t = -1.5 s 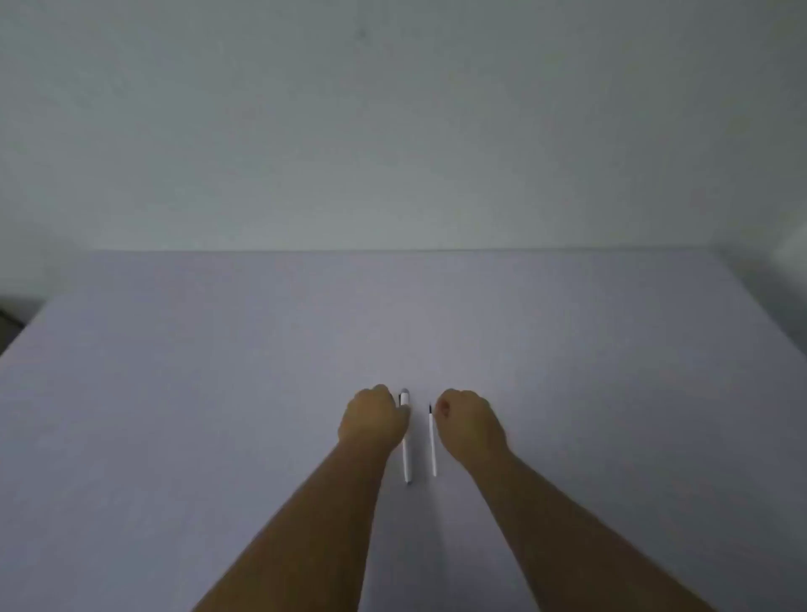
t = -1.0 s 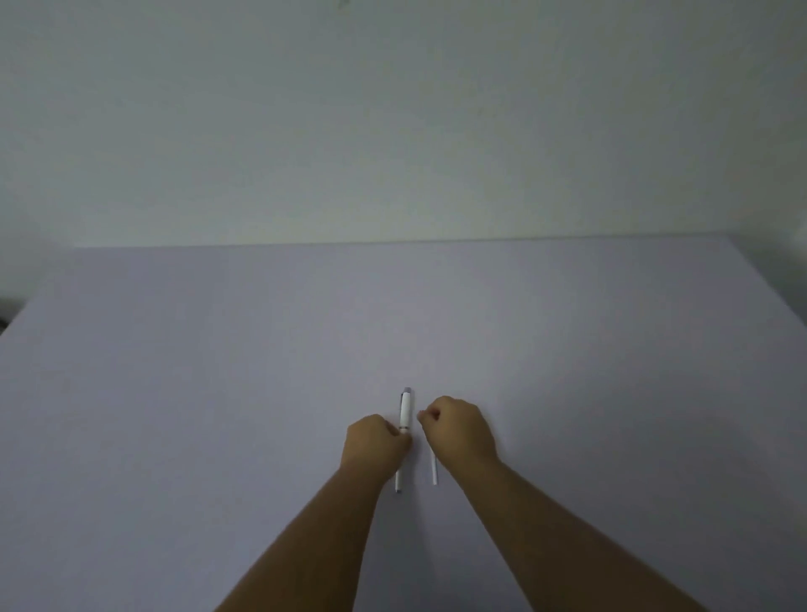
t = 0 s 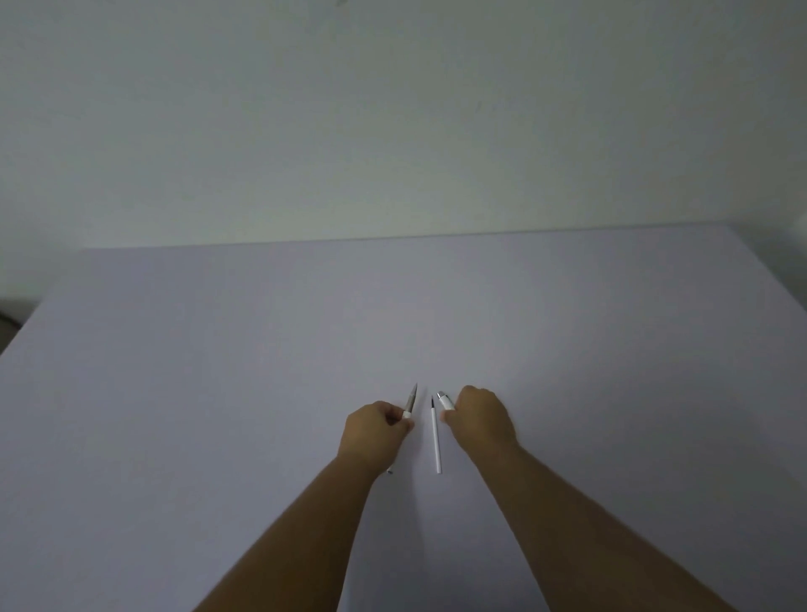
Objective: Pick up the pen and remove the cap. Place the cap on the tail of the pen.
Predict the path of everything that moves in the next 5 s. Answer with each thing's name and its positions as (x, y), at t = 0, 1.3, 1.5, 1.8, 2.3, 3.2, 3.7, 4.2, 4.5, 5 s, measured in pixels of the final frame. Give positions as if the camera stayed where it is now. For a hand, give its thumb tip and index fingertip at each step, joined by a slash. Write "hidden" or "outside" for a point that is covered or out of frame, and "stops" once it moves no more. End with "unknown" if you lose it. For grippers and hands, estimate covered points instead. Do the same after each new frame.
white pen barrel: (400, 442) (408, 421) (407, 419) (406, 412) (409, 404) (407, 398) (407, 399) (404, 403) (400, 419) (405, 425)
silver pen grip section: (411, 399) (427, 394) (428, 391) (428, 385) (427, 380) (428, 374) (436, 366) (465, 333) hidden hidden
left hand: (407, 412)/(404, 412) (413, 409)/(411, 416) (411, 405)/(408, 410) (410, 398)/(406, 402) (411, 392)/(408, 399) (408, 386)/(406, 392) (409, 388)/(406, 397) (405, 398)/(414, 386) (404, 416)/(411, 404) (409, 420)/(416, 410)
right hand: (447, 408)/(462, 410) (425, 384)/(419, 387) (420, 379)/(424, 388) (420, 374)/(423, 382) (423, 363)/(424, 370) (424, 359)/(425, 365) (433, 363)/(423, 360) (458, 328)/(465, 317) (455, 424)/(450, 418) (458, 429)/(450, 425)

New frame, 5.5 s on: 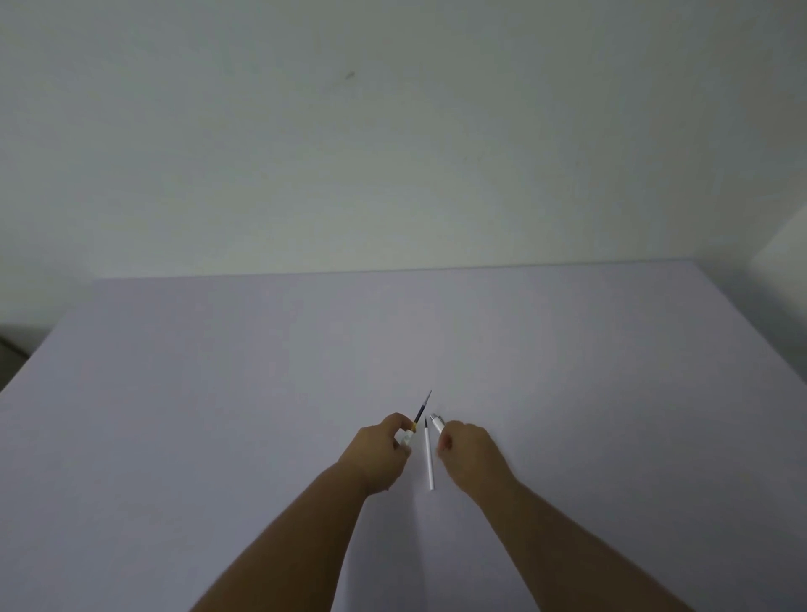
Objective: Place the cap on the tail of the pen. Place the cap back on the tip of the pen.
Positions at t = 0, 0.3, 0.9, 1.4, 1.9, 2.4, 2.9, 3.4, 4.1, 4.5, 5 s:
white ink refill: (429, 454) (429, 454) (429, 454) (428, 453) (417, 400) (411, 411) (405, 407) (414, 419) hidden hidden hidden
silver pen grip section: hidden (451, 461) (451, 461) (451, 461) (451, 461) (451, 461) (442, 426) (433, 387) (420, 405) (425, 405) (428, 397)
clear ink refill with dark tip: (420, 413) (429, 407) (468, 448) hidden hidden hidden (467, 453) stops
left hand: (405, 439)/(412, 427) (412, 437)/(418, 425) (399, 441)/(398, 437) (392, 438)/(389, 438) (387, 443)/(386, 441) (403, 429)/(401, 431) (398, 430)/(403, 411) (404, 435)/(413, 417) (399, 434)/(400, 434) (403, 433)/(411, 432) (406, 426)/(413, 426)
right hand: (444, 436)/(445, 441) (425, 406)/(424, 410) (463, 436)/(470, 445) (426, 426)/(433, 430) (429, 388)/(424, 396) (418, 406)/(415, 413) (442, 450)/(447, 450) (445, 375)/(437, 385) (427, 386)/(423, 395) (430, 395)/(417, 395) (430, 393)/(418, 385)

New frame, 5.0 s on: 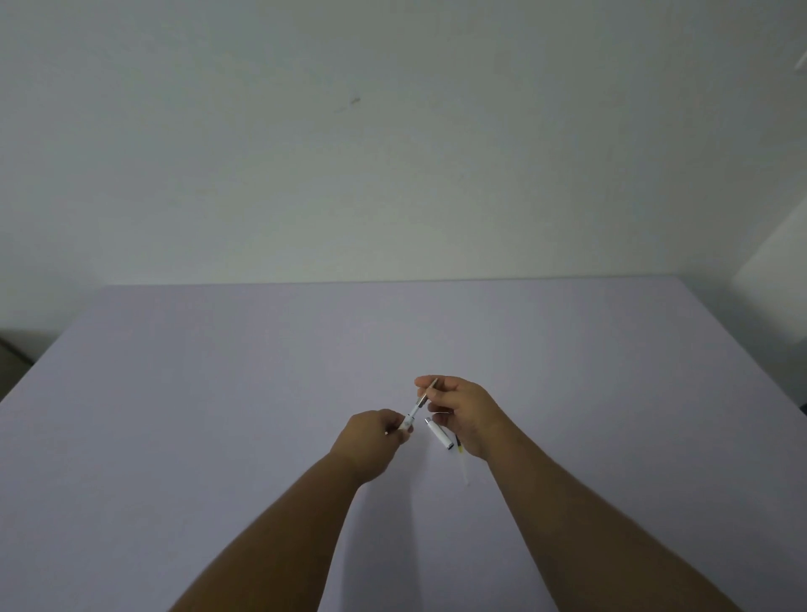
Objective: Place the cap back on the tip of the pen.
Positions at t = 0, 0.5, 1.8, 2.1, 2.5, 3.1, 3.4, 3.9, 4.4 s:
white pen barrel: (402, 429) (406, 420) (411, 417) stops
left hand: (403, 425)/(410, 426) (409, 414)/(410, 415) (414, 413)/(413, 416) stops
right hand: (426, 394)/(415, 385) (410, 393)/(416, 396) (406, 383)/(426, 400) (415, 385)/(420, 397) (413, 377)/(413, 389) (410, 388)/(409, 395) (407, 380)/(417, 391) (404, 380)/(423, 395) (410, 377)/(419, 396)

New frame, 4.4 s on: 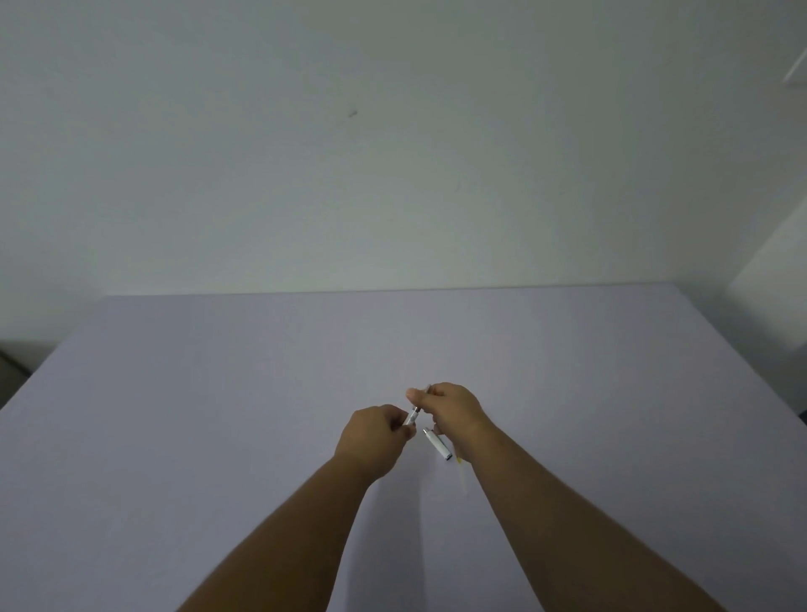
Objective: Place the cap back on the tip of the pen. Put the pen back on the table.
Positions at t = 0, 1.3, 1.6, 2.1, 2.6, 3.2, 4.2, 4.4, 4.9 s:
white pen barrel: (407, 423) (415, 426) (417, 427) (417, 428) (405, 450) (402, 453) (411, 454) (410, 463) (412, 471)
white pen cap with clip: (436, 443) (436, 443) (436, 443) (436, 443) (436, 443) (428, 410) (421, 402) (421, 411) (419, 426)
left hand: (410, 419)/(409, 423) (419, 423)/(415, 425) (421, 423)/(416, 427) (422, 423)/(419, 425) (413, 433)/(412, 436) (411, 436)/(410, 440) (421, 433)/(418, 440) (418, 442)/(417, 446) (415, 453)/(413, 452)
right hand: (408, 388)/(418, 407) (417, 386)/(420, 409) (418, 389)/(423, 412) (422, 393)/(426, 408) (438, 406)/(438, 413) (429, 397)/(431, 411) (424, 394)/(417, 403) (423, 404)/(417, 411) (454, 447)/(456, 445)

